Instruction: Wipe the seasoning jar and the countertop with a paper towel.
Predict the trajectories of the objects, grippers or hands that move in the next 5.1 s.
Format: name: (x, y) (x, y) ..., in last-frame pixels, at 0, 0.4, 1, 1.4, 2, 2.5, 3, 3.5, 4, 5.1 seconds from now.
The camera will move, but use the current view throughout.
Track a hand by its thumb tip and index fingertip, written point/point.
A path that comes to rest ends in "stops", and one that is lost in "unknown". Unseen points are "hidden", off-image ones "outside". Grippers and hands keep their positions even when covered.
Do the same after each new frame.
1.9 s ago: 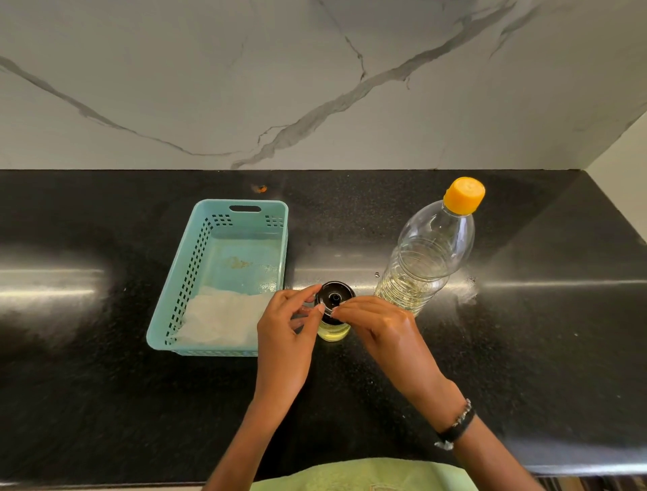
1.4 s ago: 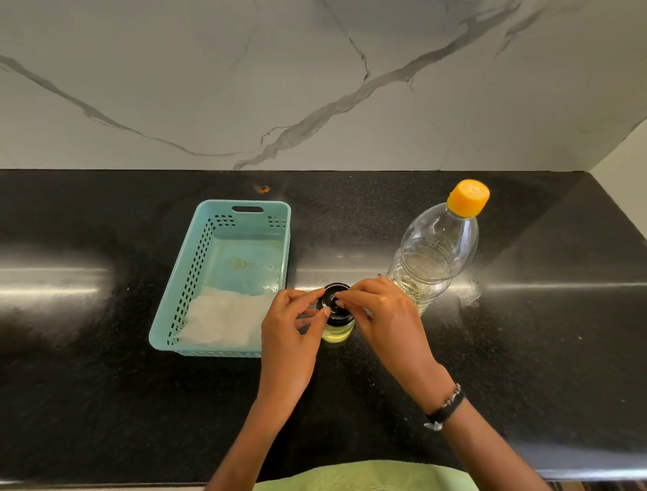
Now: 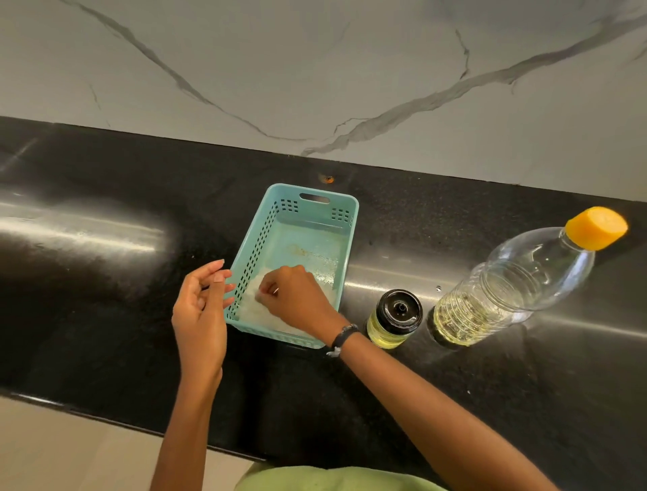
small glass oil jar with black lid: (394, 320) (394, 320) (394, 320) (394, 320) (398, 328) (397, 327) (399, 328) (399, 325) (397, 324) (406, 354)
white paper towel: (263, 307) (294, 265) (422, 303) (438, 346) (399, 299) (395, 296) (400, 305) (435, 324) (424, 310) (439, 364)
left hand: (220, 275)/(222, 260) (254, 269)/(252, 255) (401, 288)/(443, 286) (425, 360)/(438, 343) (406, 330)/(395, 282) (404, 325)/(397, 283) (406, 326)/(399, 288) (406, 325)/(399, 285) (407, 321)/(407, 282) (414, 365)/(404, 312)
right hand: (258, 291)/(262, 294) (293, 257)/(297, 255) (403, 315)/(398, 275) (428, 354)/(425, 331) (399, 320)/(399, 308) (399, 345)/(403, 318) (396, 309)/(402, 297) (427, 297)/(421, 290) (409, 329)/(420, 289) (420, 363)/(412, 374)

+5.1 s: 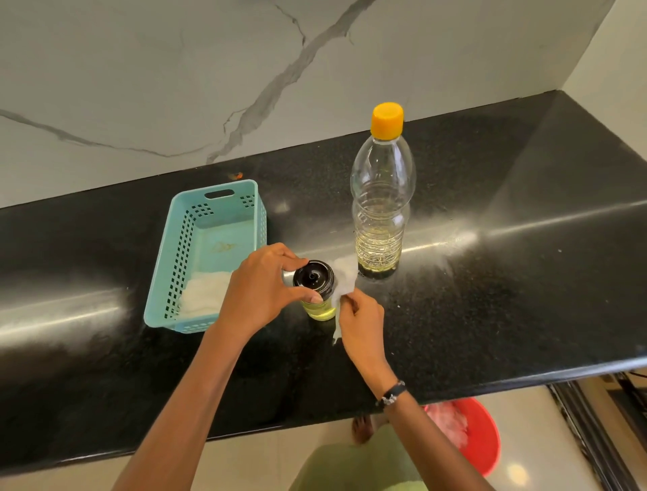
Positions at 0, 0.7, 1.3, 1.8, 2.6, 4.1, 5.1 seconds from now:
small glass oil jar with black lid: (317, 291) (324, 301) (329, 306) (330, 306) (331, 305) (326, 303) (323, 301)
white paper towel: (344, 286) (347, 330) (353, 309) (354, 313) (352, 301) (341, 326) (340, 308)
left hand: (324, 296)/(309, 258) (326, 311)/(316, 269) (328, 314)/(329, 271) (319, 309)/(337, 273) (319, 307)/(339, 275) (321, 309)/(340, 269) (322, 299)/(320, 254)
right hand: (343, 297)/(333, 307) (351, 323)/(346, 339) (349, 320)/(341, 331) (347, 325)/(339, 333) (350, 307)/(342, 322) (345, 329)/(337, 338) (345, 308)/(338, 322)

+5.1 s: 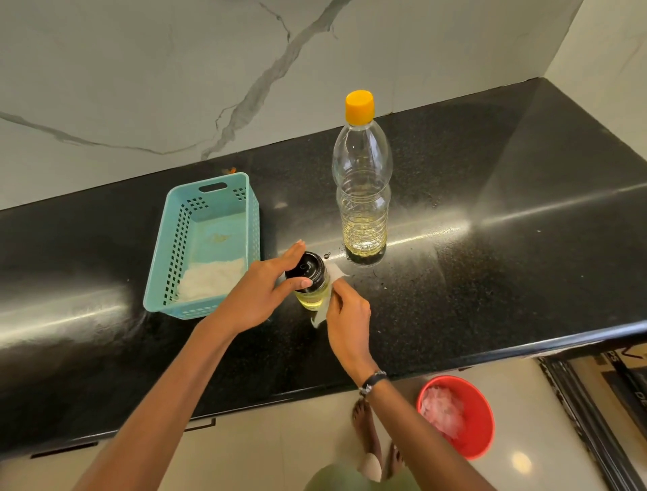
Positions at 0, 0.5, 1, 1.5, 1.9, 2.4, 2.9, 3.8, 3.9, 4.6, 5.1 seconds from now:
small glass oil jar with black lid: (310, 281) (313, 281) (312, 282) (306, 275) (303, 269) (302, 264) (303, 263) (307, 271) stops
white paper towel: (328, 289) (330, 285) (332, 278) (331, 266) (333, 265) (324, 252) (309, 251) (297, 249) (296, 257) (289, 272) (292, 281)
left hand: (308, 279)/(306, 238) (308, 280)/(317, 241) (306, 281)/(317, 242) (308, 279)/(302, 236) (305, 277)/(301, 242) (298, 272)/(296, 243) (297, 271)/(294, 245) (292, 251)/(312, 242) (290, 260)/(309, 247) (297, 288)/(292, 255) (301, 287)/(297, 257)
right hand: (333, 289)/(326, 301) (331, 284)/(326, 293) (333, 270)/(318, 278) (339, 250)/(310, 251) (344, 253)/(314, 265) (334, 237)/(304, 256) (320, 232)/(294, 261) (312, 235)/(302, 232) (308, 262)/(305, 228) (308, 272)/(306, 235) (306, 274)/(305, 240)

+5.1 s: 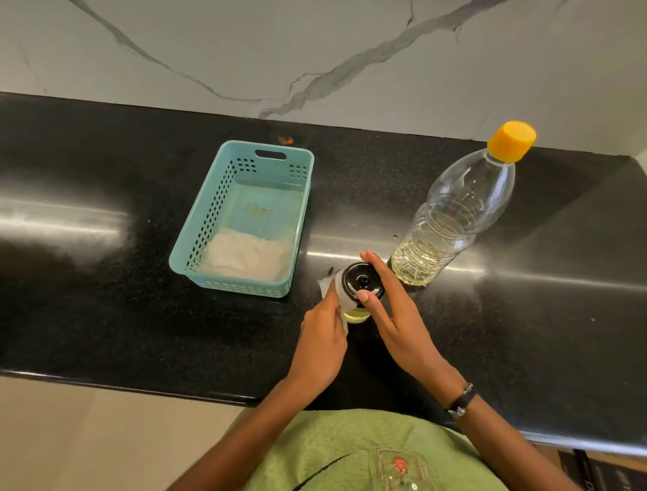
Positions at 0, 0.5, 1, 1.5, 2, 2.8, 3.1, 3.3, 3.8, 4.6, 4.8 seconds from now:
white paper towel: (338, 292) (334, 301) (338, 314) (346, 334) (360, 335) (337, 291) (353, 266) (354, 263) (351, 269) (356, 266) (357, 265)
left hand: (346, 302)/(351, 267) (342, 310)/(336, 269) (347, 315)/(337, 283) (341, 312)/(339, 314) (349, 316)/(347, 314) (342, 296)/(335, 279) (354, 270)/(348, 248) (362, 254)/(354, 247) (368, 255)/(353, 250) (361, 261)/(362, 249) (363, 255)/(353, 263)

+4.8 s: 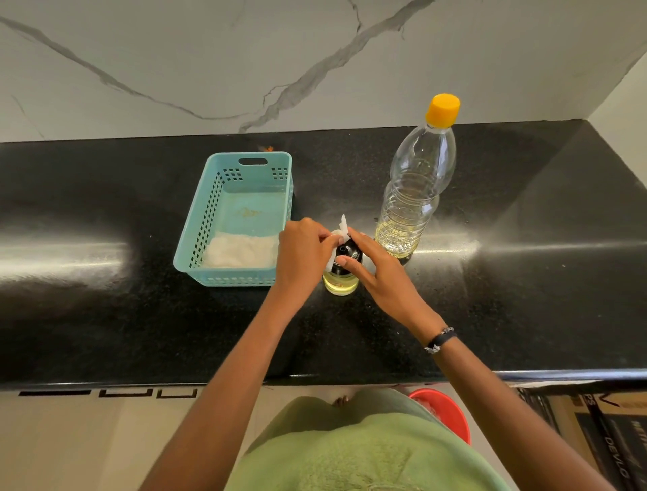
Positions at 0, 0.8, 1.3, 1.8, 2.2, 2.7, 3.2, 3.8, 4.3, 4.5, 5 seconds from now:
white paper towel: (339, 241) (336, 278) (360, 223) (327, 247) (333, 250) (330, 250) (336, 252) (354, 251) (353, 249) (352, 245) (361, 280)
left hand: (342, 231)/(335, 241) (336, 282)/(331, 266) (336, 272)/(321, 239) (354, 271)/(337, 230) (355, 269)/(337, 229) (354, 269)/(337, 230) (349, 269)/(337, 230) (353, 270)/(343, 230) (354, 267)/(345, 231) (352, 265)/(343, 231) (353, 271)/(343, 235)
right hand: (339, 255)/(342, 224) (361, 255)/(366, 227) (371, 231)/(365, 219) (336, 240)/(332, 231) (344, 246)/(335, 239) (345, 250)/(338, 242) (341, 251)/(340, 243) (356, 246)/(351, 238) (366, 267)/(356, 264) (354, 266)/(343, 267) (366, 273)/(367, 266)

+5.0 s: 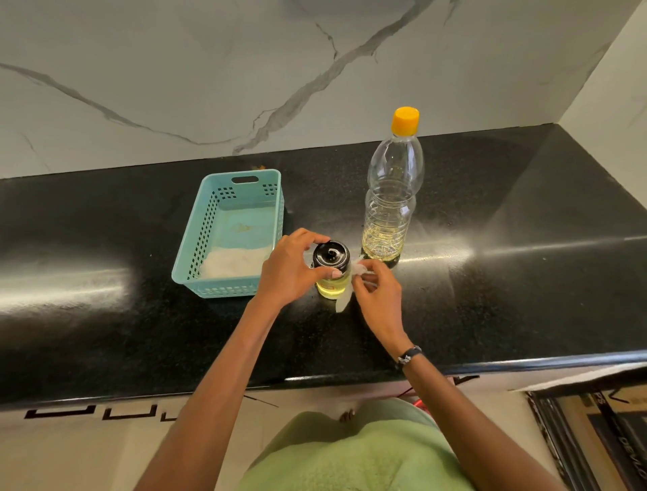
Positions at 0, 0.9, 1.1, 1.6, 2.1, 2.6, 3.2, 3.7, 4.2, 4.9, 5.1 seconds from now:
small glass oil jar with black lid: (332, 269) (331, 270) (333, 269) (332, 268) (331, 269) (333, 267) (333, 268) (332, 269) (330, 258) (320, 173) (320, 174)
white paper towel: (350, 282) (352, 292) (359, 277) (354, 283) (354, 292) (351, 291) (348, 290) (362, 247) (355, 252) (345, 167) (345, 165)
left hand: (340, 273)/(330, 240) (341, 273)/(330, 241) (341, 274)/(331, 242) (341, 270)/(329, 237) (342, 271)/(330, 239) (340, 270)/(330, 239) (340, 271)/(329, 240) (351, 290)/(320, 239) (351, 266)/(328, 239) (336, 179)/(320, 168) (336, 179)/(318, 168)
right hand: (354, 275)/(355, 268) (354, 282)/(355, 270) (353, 253)/(342, 243) (338, 231)/(321, 248) (354, 285)/(355, 272) (326, 310)/(310, 282) (357, 312)/(349, 294) (359, 268)/(355, 260) (336, 281)/(335, 255) (331, 183)/(333, 175) (331, 182)/(331, 175)

